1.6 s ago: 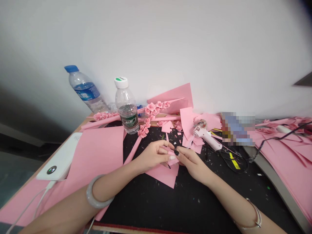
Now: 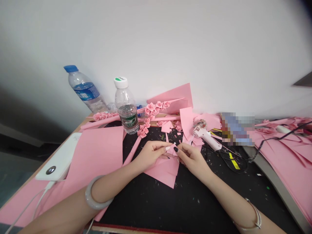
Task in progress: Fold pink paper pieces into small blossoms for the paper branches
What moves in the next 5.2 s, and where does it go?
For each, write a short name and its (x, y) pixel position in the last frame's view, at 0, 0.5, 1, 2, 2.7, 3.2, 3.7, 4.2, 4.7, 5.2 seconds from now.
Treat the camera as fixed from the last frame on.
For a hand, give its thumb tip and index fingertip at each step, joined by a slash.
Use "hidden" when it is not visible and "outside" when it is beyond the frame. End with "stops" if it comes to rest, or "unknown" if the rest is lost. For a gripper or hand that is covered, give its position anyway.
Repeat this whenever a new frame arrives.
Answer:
left hand: (170, 148)/(174, 144) (171, 149)/(176, 146) (170, 145)/(174, 148) (174, 151)/(173, 158) (174, 151)/(171, 156) (175, 153)/(170, 157) (175, 155)/(169, 157) (176, 156)/(173, 159) (173, 150)/(176, 152) (174, 151)/(178, 153)
right hand: (176, 149)/(179, 158) (175, 151)/(179, 158) (175, 152)/(182, 159) (173, 154)/(176, 157) (175, 149)/(177, 154) (175, 149)/(177, 155) (176, 150)/(178, 155) (176, 151)/(179, 157) (176, 152)/(175, 143) (179, 151)/(176, 154)

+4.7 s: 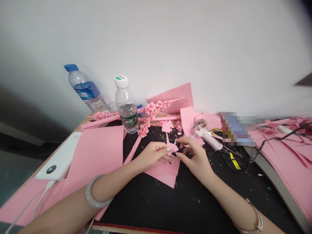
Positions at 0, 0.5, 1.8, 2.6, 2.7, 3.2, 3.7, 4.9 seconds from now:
small folded pink paper piece: (173, 148) (173, 150) (172, 155) (172, 156) (172, 157) (174, 152) (174, 150) (173, 149)
left hand: (174, 149)/(177, 152) (175, 151)/(178, 153) (177, 159)/(174, 162) (177, 157)/(176, 160) (177, 156)/(177, 159) (175, 152)/(177, 154) (174, 150)/(176, 152) (176, 152)/(174, 152)
right hand: (177, 152)/(176, 143) (179, 151)/(176, 153) (175, 152)/(180, 156) (176, 151)/(181, 160) (177, 150)/(181, 159) (181, 148)/(182, 148) (178, 150)/(182, 154) (174, 154)/(177, 160)

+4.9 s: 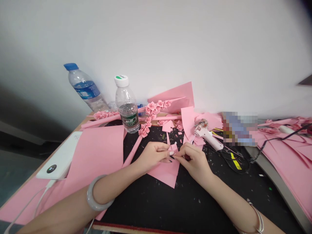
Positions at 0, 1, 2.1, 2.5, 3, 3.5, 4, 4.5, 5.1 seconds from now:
small folded pink paper piece: (174, 150) (173, 148) (172, 153) (171, 153) (172, 152) (171, 156) (173, 155) (173, 154) (175, 158)
left hand: (176, 152)/(175, 152) (174, 150)/(175, 142) (176, 157)/(178, 158) stops
right hand: (175, 155)/(178, 160) (180, 149)/(183, 157) (180, 151)/(179, 154) (179, 151)/(177, 156) (177, 153)/(173, 151) (175, 156)/(173, 157) (178, 154)/(177, 159) (187, 151)/(175, 158) (177, 152)/(180, 159)

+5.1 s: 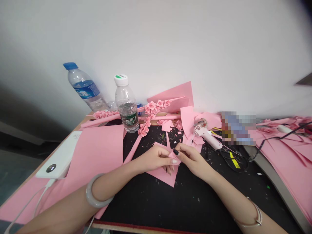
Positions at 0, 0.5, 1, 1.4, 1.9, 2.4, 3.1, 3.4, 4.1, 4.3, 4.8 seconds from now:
small folded pink paper piece: (174, 157) (174, 159) (173, 160) (174, 159) (173, 158) (171, 149) (172, 149) (172, 150) (173, 149) (173, 149) (173, 153)
left hand: (178, 163)/(175, 169) (178, 166)/(174, 171) (179, 170)/(174, 174) (180, 168)/(176, 172) (179, 168)/(177, 170) (173, 151)/(172, 153) (173, 151)/(175, 149) (176, 154)/(176, 158) (172, 147)/(175, 151) (174, 150)/(175, 151) (175, 154)/(174, 155)
right hand: (176, 151)/(180, 158) (173, 156)/(183, 164) (172, 158)/(181, 169) (175, 155)/(179, 168) (173, 157)/(183, 166) (176, 151)/(179, 147) (177, 151)/(175, 149) (176, 150)/(175, 150) (177, 149)/(178, 150) (176, 149)/(177, 152) (174, 152)/(180, 157)

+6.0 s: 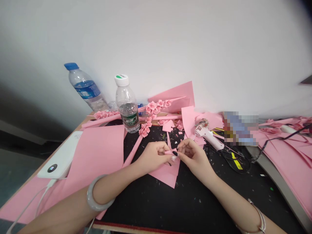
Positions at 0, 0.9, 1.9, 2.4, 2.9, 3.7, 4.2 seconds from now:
left hand: (175, 157)/(171, 156) (174, 154)/(171, 153) (173, 157)/(175, 158) (175, 151)/(176, 154) (171, 144)/(173, 149) (173, 149)/(173, 149) (180, 161)/(179, 163)
right hand: (176, 151)/(179, 150) (177, 152)/(179, 151) (177, 156)/(174, 154) (181, 150)/(176, 151) (181, 155)/(171, 147) (183, 150)/(174, 144) (178, 152)/(182, 163)

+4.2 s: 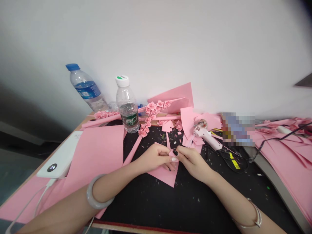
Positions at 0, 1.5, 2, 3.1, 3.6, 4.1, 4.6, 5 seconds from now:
small folded pink paper piece: (173, 155) (172, 154) (172, 153) (174, 157) (172, 146) (173, 151) stops
left hand: (179, 160)/(178, 163) (176, 160)/(175, 166) (177, 155)/(175, 160) (179, 162)/(177, 168) (175, 149)/(175, 150) (176, 156)/(175, 158) stops
right hand: (177, 152)/(181, 162) (175, 154)/(174, 158) (180, 152)/(170, 152) (176, 152)/(182, 162) (182, 147)/(177, 147) (176, 151)/(176, 153) (177, 150)/(177, 155) (179, 149)/(176, 150)

